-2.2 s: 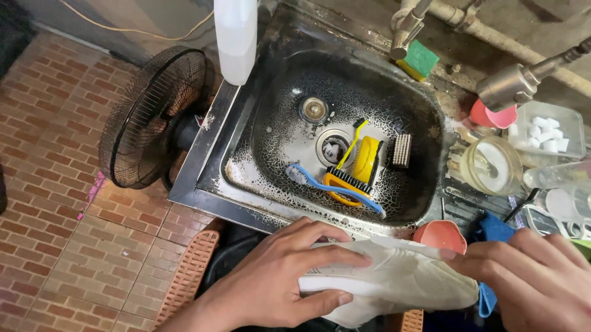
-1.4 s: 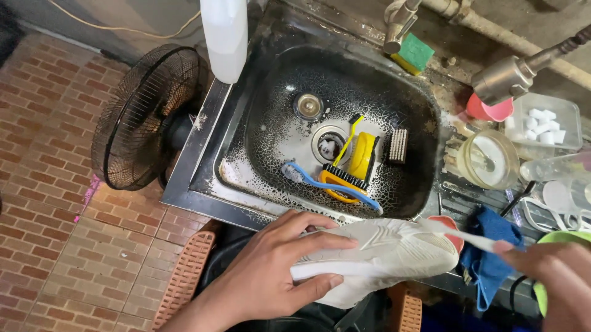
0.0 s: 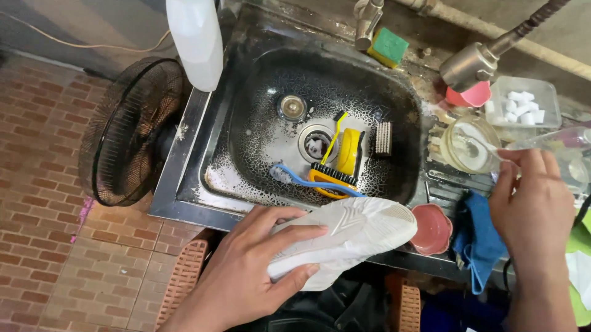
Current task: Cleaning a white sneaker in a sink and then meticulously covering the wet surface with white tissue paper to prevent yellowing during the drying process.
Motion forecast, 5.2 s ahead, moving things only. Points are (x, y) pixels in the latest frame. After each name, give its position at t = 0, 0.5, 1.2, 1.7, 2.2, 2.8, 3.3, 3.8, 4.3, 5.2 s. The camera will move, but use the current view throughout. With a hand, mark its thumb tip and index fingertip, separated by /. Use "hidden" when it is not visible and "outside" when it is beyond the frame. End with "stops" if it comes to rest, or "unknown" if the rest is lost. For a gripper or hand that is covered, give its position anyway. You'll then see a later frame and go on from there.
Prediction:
white canvas sneaker: (344, 240) (348, 239) (343, 240) (346, 249) (336, 241) (316, 233) (318, 218) (309, 214) (300, 194) (278, 183)
white toothbrush: (488, 148) (413, 209) (406, 241) (378, 210) (417, 208) (436, 182) (390, 164) (490, 152) (468, 169) (468, 169)
black shoe tree with metal spring: hidden hidden hidden hidden hidden (273, 312) (304, 290) (294, 276) (297, 249) (290, 259)
left hand: (314, 269)/(323, 230) (317, 271)/(327, 233) (317, 271)/(325, 232) (319, 280)/(331, 242) (307, 266)/(318, 230) (286, 239)/(298, 212) (287, 228)/(299, 217) (272, 223)/(290, 212) (278, 218)/(298, 193) (248, 204)/(298, 180)
right hand: (511, 165)/(504, 159) (442, 222)/(443, 223) (439, 243)/(436, 251) (405, 222)/(402, 218) (454, 217)/(442, 205) (488, 218)/(479, 196) (426, 193)/(418, 187) (517, 178)/(516, 174) (494, 175)/(497, 157) outside/(318, 290)

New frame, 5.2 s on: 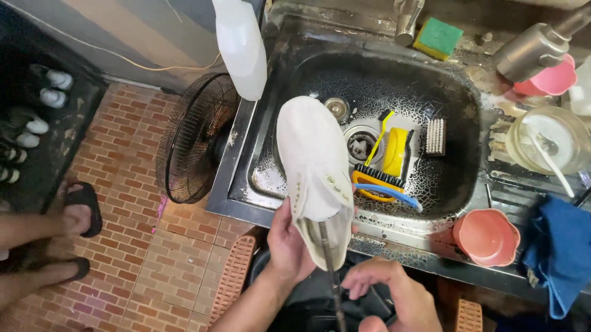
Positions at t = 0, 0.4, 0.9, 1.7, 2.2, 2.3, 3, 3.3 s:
white canvas sneaker: (316, 177) (306, 172) (299, 174) (258, 156) (246, 154) (251, 157) (294, 186) (308, 184)
black shoe tree with metal spring: (327, 249) (334, 228) (328, 230) (299, 212) (349, 221) (387, 227) outside outside
left hand: (287, 196)/(336, 174) (283, 191)/(319, 166) (274, 193)/(307, 169) (242, 179)/(270, 156) (222, 170)/(254, 142) (225, 174)/(254, 148) (289, 197)/(308, 190) (303, 182)/(335, 205)
right hand: (369, 320)/(353, 281) (350, 275)/(347, 246) (345, 277)/(339, 251) (347, 285)/(335, 257) (432, 294)/(420, 270) (469, 285)/(457, 260) outside outside

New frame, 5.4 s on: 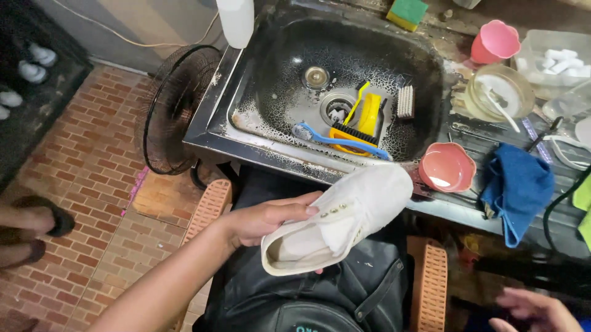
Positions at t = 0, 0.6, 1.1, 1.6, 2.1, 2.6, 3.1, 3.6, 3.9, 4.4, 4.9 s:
white canvas sneaker: (340, 219) (325, 221) (332, 158) (331, 166) (333, 166) (331, 166) (332, 166) (336, 170) (343, 173) stops
left hand: (313, 212)/(341, 202) (296, 175)/(317, 214) (284, 176)/(280, 131) (272, 185)/(288, 149) (271, 175)/(284, 157) (266, 173)/(280, 159) (264, 168)/(281, 158) (260, 186)/(291, 151) (312, 218)/(318, 173) outside/(427, 328) outside/(417, 325)
right hand: (485, 327)/(504, 277) (342, 256)/(320, 178) (338, 200)/(346, 125) (332, 210)/(341, 128) (335, 208)/(342, 132) (336, 208)/(342, 131) (336, 208)/(339, 133) (339, 222)/(369, 122) (417, 295)/(404, 282) outside outside

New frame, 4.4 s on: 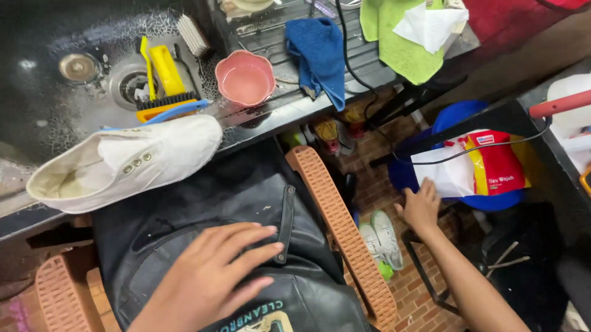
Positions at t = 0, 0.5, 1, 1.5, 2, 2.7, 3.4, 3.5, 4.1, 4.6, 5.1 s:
white tissue sheet: (445, 172) (428, 171) (214, 283) outside outside outside (93, 318) (108, 307) outside outside (72, 309)
left hand: (271, 280)/(276, 249) (249, 282)/(254, 260) outside/(117, 279) (79, 314)/(92, 315) (98, 306)/(101, 288) (44, 293)/(87, 292) (58, 321)/(129, 252) (111, 312)/(138, 257) outside outside outside
right hand: (397, 205)/(405, 193) (406, 200)/(414, 186) (285, 247)/(283, 220) (163, 244)/(157, 228) (203, 216)/(196, 197) (227, 171)/(196, 199) (237, 194)/(223, 184) (239, 188)/(227, 181) (230, 247)/(235, 246) (222, 195)/(196, 184) (193, 229)/(203, 226)

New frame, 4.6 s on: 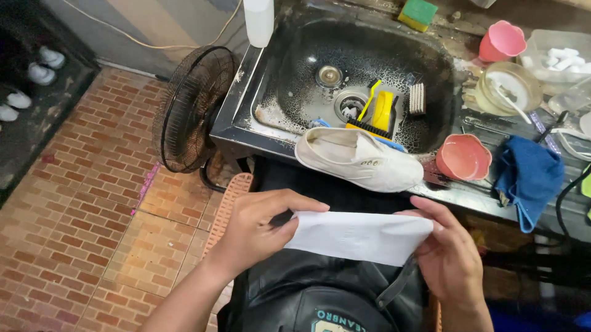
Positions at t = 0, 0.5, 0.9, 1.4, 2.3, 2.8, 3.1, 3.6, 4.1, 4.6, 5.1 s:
white canvas sneaker: (358, 160) (358, 160) (358, 160) (358, 160) (358, 160) (358, 160) (365, 163) (340, 162) (314, 181) (331, 217) (340, 213)
white tissue sheet: (358, 236) (368, 228) (344, 241) (368, 241) (365, 245) (406, 227) (403, 223) (398, 257) (384, 283) (354, 185) (399, 183)
left hand: (300, 213)/(322, 211) (305, 198)/(307, 182) (336, 220)/(345, 213) (348, 251)/(348, 256) (352, 243)/(352, 241) (321, 185)/(291, 115) (331, 183)/(309, 112) (309, 165)/(284, 115) (285, 167)/(285, 140) (317, 184)/(315, 178) (303, 175)/(314, 180)
right hand: (437, 228)/(411, 205) (400, 234)/(402, 236) (347, 280)/(348, 274) (395, 248)/(376, 227) (376, 251)/(377, 248) (417, 221)/(412, 213) (418, 215)/(411, 200) (429, 251)/(423, 247) (411, 290)/(395, 286) (349, 166)/(379, 133) (402, 176)/(402, 132)

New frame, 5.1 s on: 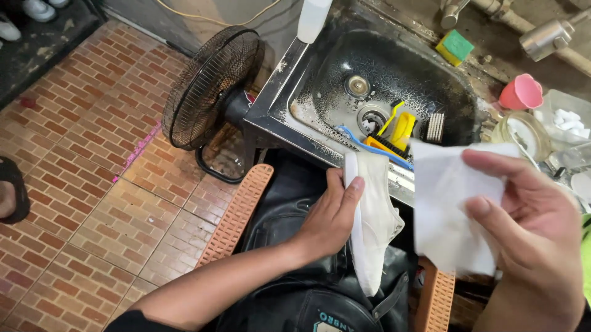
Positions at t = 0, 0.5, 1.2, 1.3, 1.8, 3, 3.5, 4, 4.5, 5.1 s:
white canvas sneaker: (372, 221) (368, 240) (368, 224) (367, 225) (363, 243) (360, 227) (365, 249) (362, 246) (366, 250) (367, 254)
white tissue sheet: (457, 205) (391, 174) (420, 166) (426, 152) (398, 186) (420, 173) (388, 185) (387, 180) (386, 164) (385, 179)
left hand: (357, 180)/(355, 186) (348, 177)/(352, 186) (347, 175)/(353, 187) (347, 175)/(354, 185) (342, 170)/(357, 179) (345, 169)/(352, 182) (345, 170)/(353, 180) (350, 170)/(350, 162) (351, 170)/(351, 146) (356, 176)/(350, 143)
right hand: (465, 199)/(467, 158) (383, 206)/(392, 148) (405, 197)/(422, 127) (408, 203)/(423, 120) (387, 205)/(398, 141) (415, 215)/(430, 132) (380, 207)/(393, 143) (399, 205)/(415, 143) (404, 227)/(436, 178) (404, 241)/(432, 190)

